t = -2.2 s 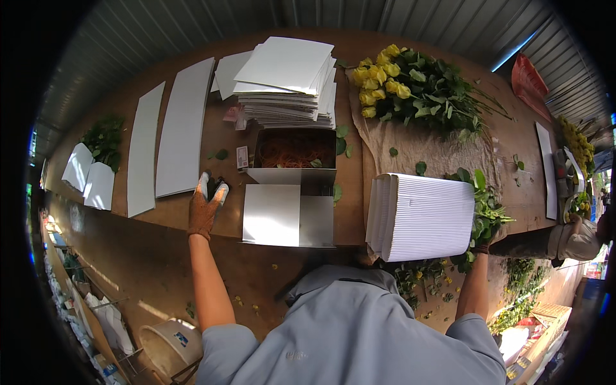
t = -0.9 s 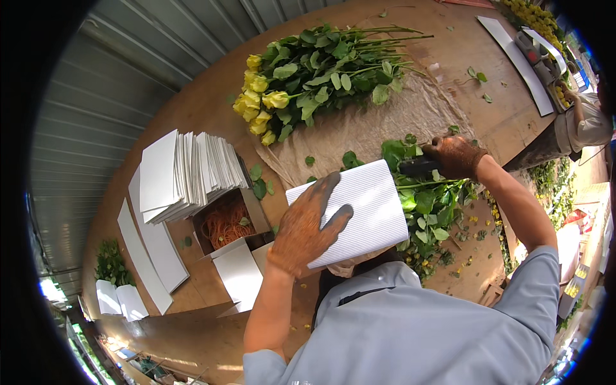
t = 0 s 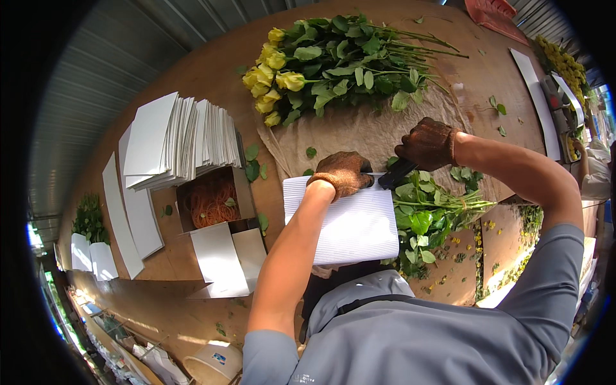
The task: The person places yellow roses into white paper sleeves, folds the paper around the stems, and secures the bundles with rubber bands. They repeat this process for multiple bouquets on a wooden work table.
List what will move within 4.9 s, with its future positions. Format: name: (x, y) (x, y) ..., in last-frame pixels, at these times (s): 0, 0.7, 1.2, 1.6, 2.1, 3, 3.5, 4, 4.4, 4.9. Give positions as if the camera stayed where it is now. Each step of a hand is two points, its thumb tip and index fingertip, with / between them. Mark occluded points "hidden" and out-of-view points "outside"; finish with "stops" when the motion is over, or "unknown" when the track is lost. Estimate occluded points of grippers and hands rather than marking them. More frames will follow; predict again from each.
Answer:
yellow rose bouquet in white corrugated sleeve: (366, 219) (363, 216) (365, 213) (364, 214) (366, 201) (235, 260) (224, 374) (203, 374) (156, 352) (113, 259)
black plier stapler: (398, 173) (423, 243) (408, 259) (406, 252) (428, 266) (482, 249) (334, 209) (314, 248) stops
left hand: (367, 178)/(363, 172) (383, 243)/(388, 231) (382, 234)/(387, 228) (379, 237)/(384, 232) (405, 232)/(417, 183) (278, 340)/(221, 284) outside/(188, 375) outside/(179, 375) (144, 372)/(140, 357) (92, 319)/(88, 304)
right hand: (411, 161)/(408, 152) (418, 256)/(422, 249) (402, 262)/(412, 273) (399, 263)/(408, 261) (415, 261)/(406, 264) (499, 261)/(444, 228) (340, 213)/(320, 200) (194, 358)/(188, 348) (141, 335)/(145, 331) (121, 269)/(123, 274)

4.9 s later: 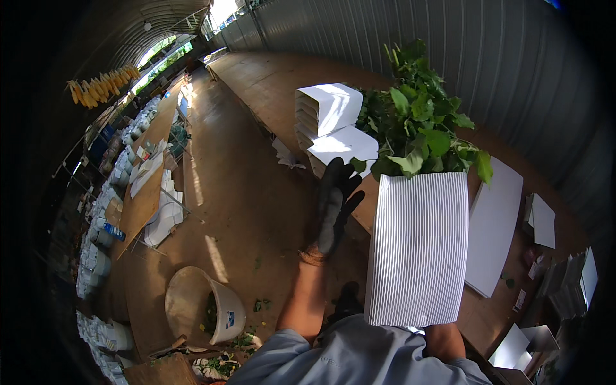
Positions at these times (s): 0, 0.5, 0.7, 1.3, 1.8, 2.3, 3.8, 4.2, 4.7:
yellow rose bouquet in white corrugated sleeve: (420, 212) (362, 127) stops
long white corrugated wrapping sheet: (434, 191) (434, 191) (434, 191) (434, 191) (426, 195) (429, 193) (443, 256) (478, 239) (487, 342)
small white paper liner: (587, 271) (587, 271) (587, 271) (587, 271) (587, 271) (589, 277) (453, 236) (474, 214) (497, 347)
left hand: (337, 196)/(338, 167) (317, 155)/(321, 155) (328, 218)/(329, 217) (355, 241)/(356, 236) (411, 282)/(418, 253) (413, 263)/(419, 249) (432, 221)/(424, 216) (473, 221)/(478, 194) (503, 338)/(500, 331)
right hand: (440, 248)/(415, 241) (374, 139)/(384, 136) (363, 145)/(376, 133) (372, 184)/(376, 176) (578, 271)/(586, 259) (587, 306)/(590, 301) (467, 264)/(475, 243) (492, 378)/(491, 367) outside/(540, 375)

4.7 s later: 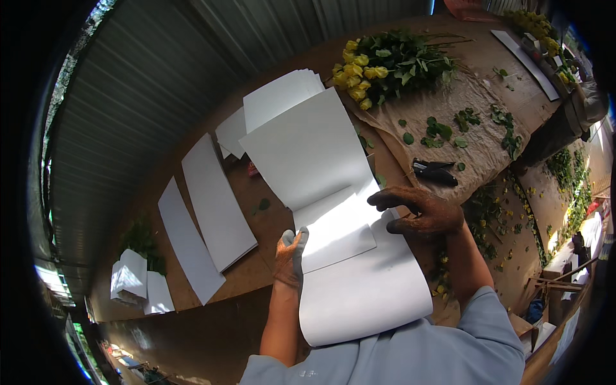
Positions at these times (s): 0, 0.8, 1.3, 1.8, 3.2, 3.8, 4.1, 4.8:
black plier stapler: (435, 172) (435, 172) (435, 172) (435, 172) (435, 172) (430, 175) (428, 176) (300, 204)
long white corrugated wrapping sheet: (339, 226) (366, 220) (355, 217) (362, 224) (361, 201) (351, 211) (350, 223) (343, 210)
small white paper liner: (334, 229) hidden hidden (352, 224) (381, 212) (369, 226) (362, 236) (352, 227)
left hand: (307, 236)/(300, 236) (325, 233)/(318, 227) (313, 233)/(304, 222) (314, 230)/(300, 203) (362, 244)/(353, 207) (357, 248)/(347, 213) (353, 251)/(344, 218) (329, 233)/(315, 188)
right hand: (390, 230)/(375, 208) (378, 227)/(364, 202) (368, 225)/(360, 199) (372, 223)/(359, 198) (333, 199)/(318, 180) (367, 156)/(360, 134) (435, 184)/(430, 165) (387, 158)/(383, 134)

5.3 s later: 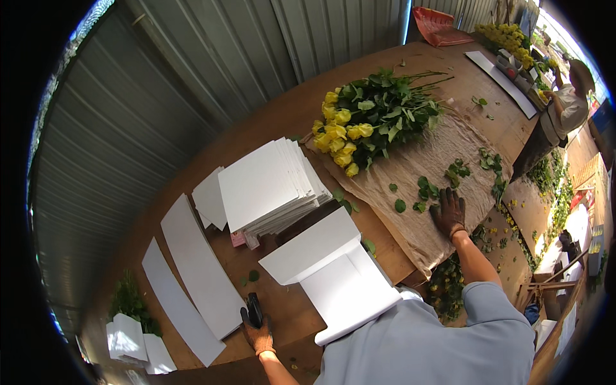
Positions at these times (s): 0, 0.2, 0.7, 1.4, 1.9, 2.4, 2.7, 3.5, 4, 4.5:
black plier stapler: (254, 310) (250, 298) (267, 285) (269, 290) stops
yellow rose stem: hidden hidden (409, 157) (360, 264) (367, 282) (368, 284) stops
yellow rose stem: hidden hidden hidden hidden (395, 133) (405, 161) (365, 275) (371, 276) stops
yellow rose stem: hidden hidden hidden hidden hidden hidden hidden (396, 130) (431, 129) (444, 220)
left hand: (265, 318)/(242, 309) (263, 304)/(240, 295) (283, 295)/(260, 284) (333, 299)/(326, 279) (341, 308)/(334, 297) (341, 308)/(335, 298) (342, 306)/(327, 280) (340, 308)/(333, 285) (339, 305)/(333, 286) (338, 297)/(335, 285)
right hand: (432, 206)/(443, 188) (441, 217)/(454, 201) (409, 168)/(407, 163) (359, 270)/(352, 266) (375, 146)/(372, 140) (388, 184)/(376, 175) (347, 288)/(341, 282) (389, 141)/(380, 131) (422, 140)/(416, 125) (435, 231)/(428, 228)

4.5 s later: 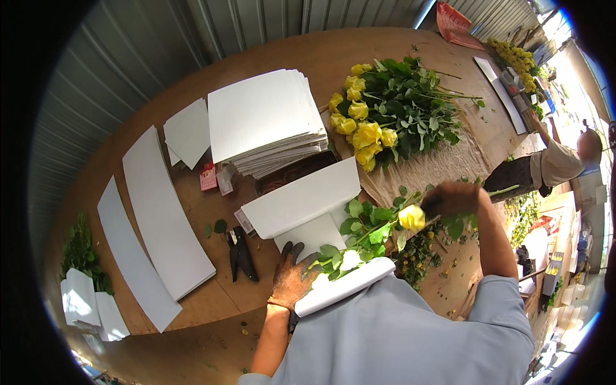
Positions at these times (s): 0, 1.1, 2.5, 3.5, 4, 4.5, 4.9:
yellow rose stem: (441, 209) (349, 245) stops
yellow rose stem: hidden hidden hidden (336, 243) (335, 239) (345, 238) (354, 234)
yellow rose stem: hidden (462, 103) hidden (409, 193) stops
yellow rose stem: hidden hidden (421, 120) (403, 172) stops
left hand: (318, 269)/(315, 256) (314, 268)/(315, 255) (307, 260)/(307, 250) (316, 253)/(302, 239) (316, 252)/(284, 234) (309, 260)/(296, 237) (309, 258)/(300, 237)
right hand: (432, 218)/(424, 212) (458, 114)/(456, 92) (417, 125)/(409, 109) (324, 243)/(319, 235) (322, 239)/(314, 231) (319, 249)/(314, 240) (396, 197)/(390, 189)

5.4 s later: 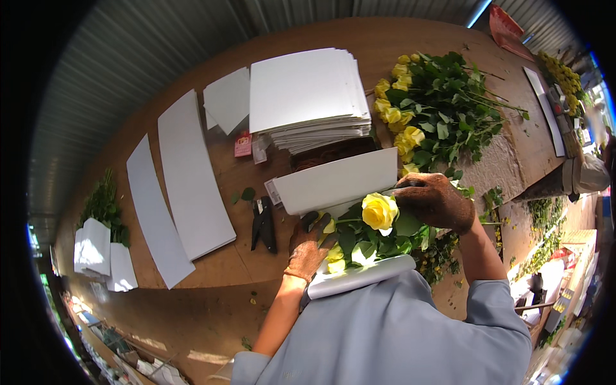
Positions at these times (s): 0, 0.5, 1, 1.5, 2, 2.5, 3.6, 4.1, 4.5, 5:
long white corrugated wrapping sheet: (345, 212) (345, 212) (345, 212) (345, 212) (342, 222) (336, 223) (341, 244) stops
long white paper sheet: (193, 178) (193, 178) (193, 178) (193, 178) (193, 178) (191, 186) (179, 203) (176, 217) (183, 214) (223, 326)
yellow rose stem: (364, 222) (361, 222) (359, 221) (362, 224) (349, 244) stops
yellow rose stem: (409, 207) (362, 227) (357, 208) (353, 214) stops
left hand: (334, 239)/(327, 217) (340, 240)/(329, 219) (342, 237)/(330, 213) (332, 239)/(322, 214) (320, 236)/(300, 210) (227, 248)/(213, 224) (221, 253)/(216, 240) (205, 280)/(193, 268) (226, 282)/(207, 270) (189, 300)/(189, 290)
right hand: (409, 208)/(391, 194) (358, 225)/(342, 213) (344, 210)/(332, 203) (340, 240)/(332, 217) (369, 274)/(362, 261) (365, 273)/(361, 258) (261, 271)/(251, 250) (222, 264)/(223, 242) (234, 267)/(238, 246) (236, 342)/(234, 326)

